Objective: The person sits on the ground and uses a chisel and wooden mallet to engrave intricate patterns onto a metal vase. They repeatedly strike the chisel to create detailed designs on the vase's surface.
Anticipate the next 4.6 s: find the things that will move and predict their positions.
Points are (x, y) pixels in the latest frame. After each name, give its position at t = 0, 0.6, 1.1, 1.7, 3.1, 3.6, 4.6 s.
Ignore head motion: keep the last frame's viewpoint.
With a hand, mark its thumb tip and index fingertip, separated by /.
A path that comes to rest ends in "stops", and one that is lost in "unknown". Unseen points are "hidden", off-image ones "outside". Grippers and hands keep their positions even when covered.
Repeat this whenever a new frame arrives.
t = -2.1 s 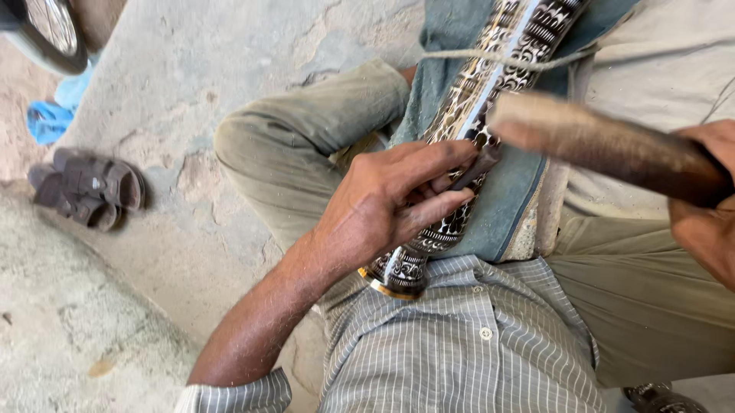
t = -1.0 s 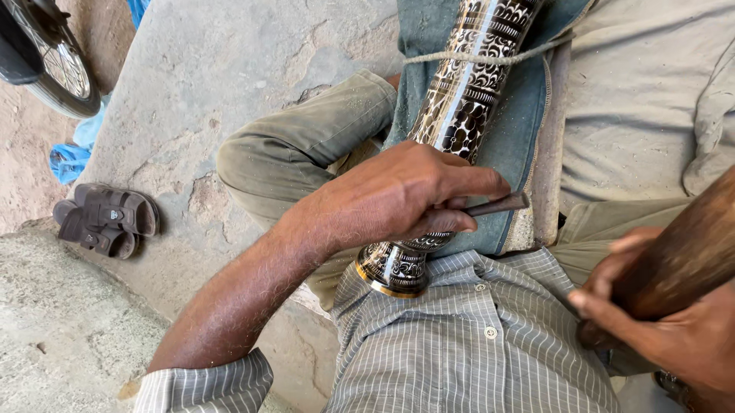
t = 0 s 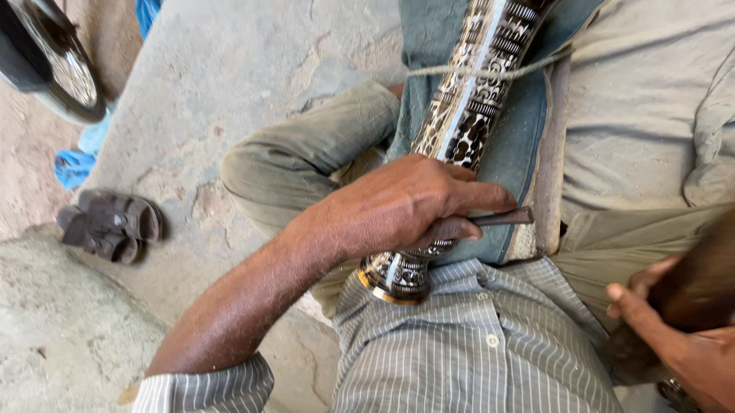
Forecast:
small metal chisel: (494, 219) (492, 212) (500, 214) (497, 204) (445, 149) (446, 156) (415, 165)
wooden mallet stick: (687, 298) (711, 244) outside (650, 248) (710, 156) (641, 79) (585, 128)
left hand: (481, 238)/(510, 206) (483, 238)/(515, 188) (484, 240)/(517, 191) (473, 240)/(512, 184) (448, 192)/(448, 135) (446, 198)/(443, 142) (429, 202)/(415, 148)
right hand: (601, 314)/(619, 283) (624, 317)/(647, 297) (627, 322)/(652, 299) (635, 308)/(660, 290) (663, 164)/(671, 136) (658, 159)/(661, 137) (674, 132)/(661, 123)

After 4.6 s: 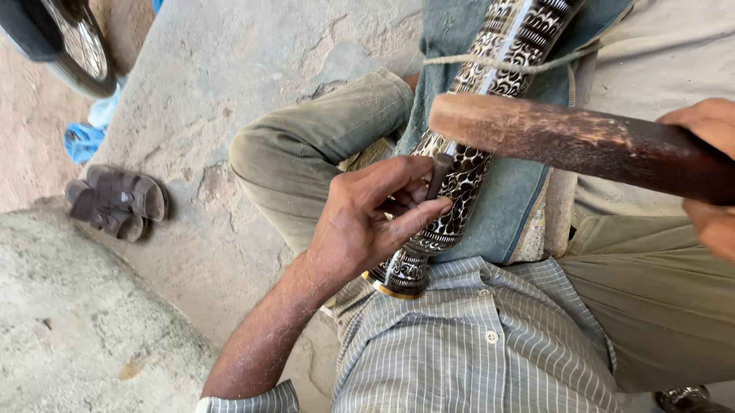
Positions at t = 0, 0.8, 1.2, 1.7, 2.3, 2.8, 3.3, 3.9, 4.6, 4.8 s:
engraved black metal vase: (471, 149) (471, 149) (471, 149) (471, 149) (495, 139) (491, 140) (499, 136) stops
small metal chisel: (436, 179) (489, 215) (491, 211) (349, 198) (371, 199) (386, 200) (373, 120) (462, 96) (481, 133) (482, 142)
wooden mallet stick: (597, 143) (708, 222) (613, 242) (703, 156) (546, 202) (603, 196) (649, 187) outside (658, 89) (640, 81)
left hand: (447, 210)/(438, 165) (475, 239)/(500, 199) (480, 236)/(504, 194) (375, 202)/(367, 185) (450, 262)/(422, 163) (398, 251)/(398, 182) (359, 134)/(373, 107) (483, 125)/(478, 97) (505, 149)/(484, 112) (504, 154)/(482, 130)
right hand: (680, 153)/(669, 144) (652, 253)/(655, 257) (628, 279)/(642, 279) (631, 208)/(649, 195) (521, 242)/(521, 208) (557, 236)/(557, 212) (592, 220)/(603, 201) outside outside outside

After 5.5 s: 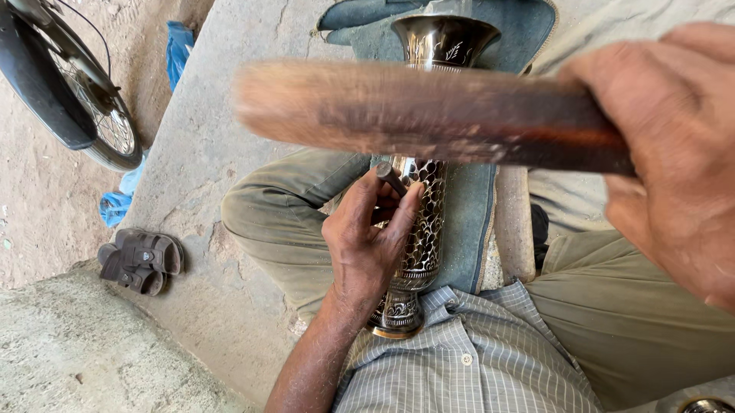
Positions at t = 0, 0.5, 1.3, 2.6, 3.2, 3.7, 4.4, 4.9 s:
small metal chisel: (394, 182) (394, 181) (395, 178) (402, 181) (407, 151) (415, 156) (424, 156) (427, 160)
wooden mallet stick: (459, 115) (478, 150) (468, 98) (449, 115) (660, 79) (646, 72) (597, 66) (577, 131)
left hand: (415, 192)/(393, 165) (417, 191)/(398, 173) (416, 188)/(391, 164) (421, 192)/(396, 172) (424, 180)/(409, 140) (429, 186)/(415, 134) (433, 183)/(424, 141) (433, 182)/(429, 139)
right hand: (605, 157)/(553, 91) (604, 160)/(553, 96) (595, 165)/(569, 95) (614, 179)/(577, 109) (637, 146)/(632, 136) (646, 139)/(631, 89) (641, 152)/(625, 104) (649, 162)/(640, 122)

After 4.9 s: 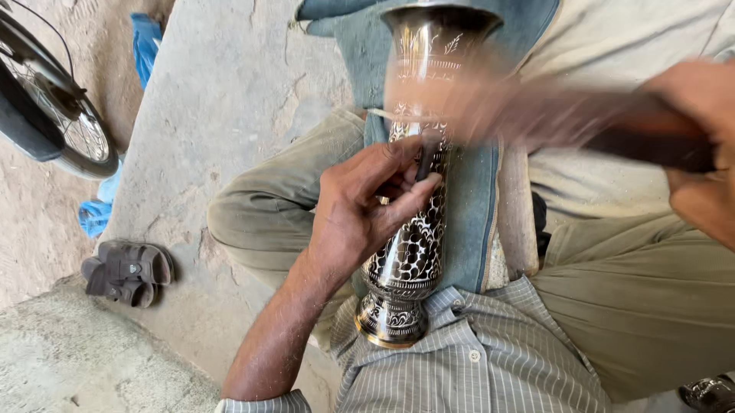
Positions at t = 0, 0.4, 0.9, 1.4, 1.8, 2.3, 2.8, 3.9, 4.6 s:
small metal chisel: (425, 161) (426, 157) (440, 159) (356, 154) (399, 169) (423, 164) (347, 159) (368, 188) (369, 183)
wooden mallet stick: (574, 117) (663, 65) (715, 170) (716, 88) (679, 104) (671, 52) (732, 145) (476, 91) (450, 78)
left hand: (432, 183)/(425, 138) (433, 186)/(427, 142) (444, 190)/(432, 145) (379, 179)/(366, 148) (415, 199)/(400, 158) (437, 193)/(427, 141) (377, 184)/(357, 146) (396, 205)/(374, 194) (396, 200)/(375, 192)
right hand: (650, 147)/(640, 106) (634, 124)/(627, 85) (657, 129)/(661, 105) (636, 165)/(661, 120) (629, 165)/(643, 131) (647, 139)/(624, 96) (664, 141)/(678, 136) (608, 62)/outside (555, 88)/(499, 37)

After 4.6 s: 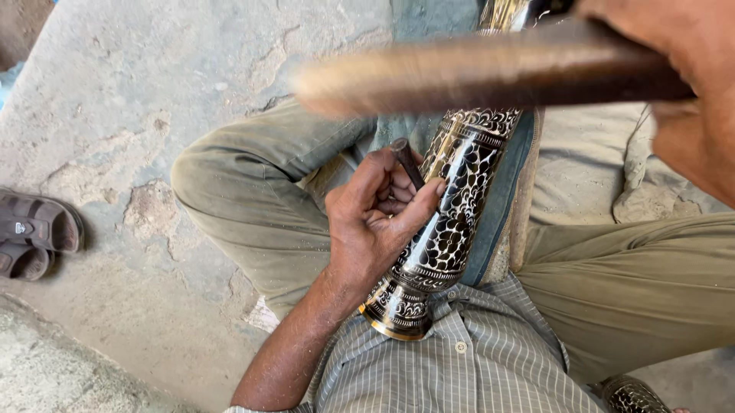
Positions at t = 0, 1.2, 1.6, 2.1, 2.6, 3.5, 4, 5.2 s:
small metal chisel: (410, 166) (415, 161) (415, 162) (506, 198) (515, 224) (466, 170) (451, 167) (460, 168)
wooden mallet stick: (517, 71) (560, 28) (653, 11) (684, 243) (637, 265) (662, 206) (606, 124) (592, 113)
left hand: (439, 188)/(415, 176) (439, 185)/(423, 154) (439, 187)/(426, 160) (493, 229)/(527, 182) (489, 246)/(533, 214) (474, 206)/(464, 164) (469, 199)/(450, 159) (469, 196)/(462, 151)
right hand: (619, 102)/(588, 40) (612, 87)/(567, 32) (604, 84)/(565, 47) (614, 223)/(633, 197) (599, 309)/(613, 290) (607, 273)/(611, 249) (677, 164)/(679, 131) (652, 183)/(635, 139)

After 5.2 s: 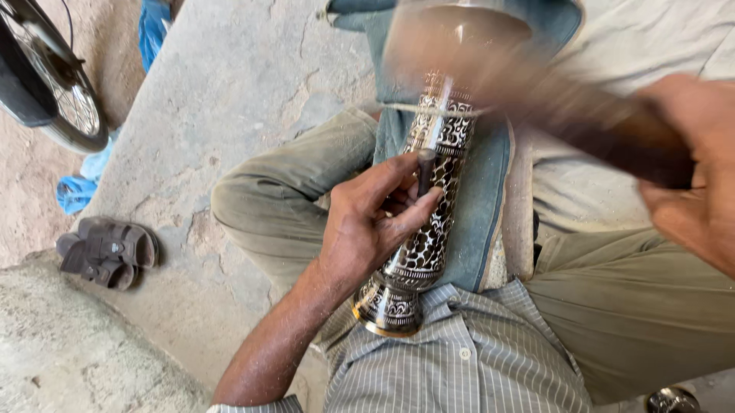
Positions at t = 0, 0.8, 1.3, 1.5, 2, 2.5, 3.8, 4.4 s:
small metal chisel: (425, 173) (426, 174) (420, 185) (420, 182) (417, 184) (345, 205) (407, 164) (420, 166)
wooden mallet stick: (568, 109) (569, 111) (585, 92) (607, 81) (504, 122) (553, 139) (730, 192) (567, 112)
left hand: (436, 199)/(425, 157) (434, 202)/(425, 162) (435, 204)/(414, 176) (437, 202)/(415, 165) (434, 203)/(415, 176) (381, 215)/(364, 198) (437, 190)/(409, 181) (440, 196)/(420, 158)
right hand: (646, 175)/(616, 130) (664, 175)/(621, 131) (655, 175)/(619, 131) (639, 182)/(610, 136) (614, 167)/(580, 117) (547, 235)/(553, 198) (655, 193)/(682, 167) (707, 154)/(651, 103)

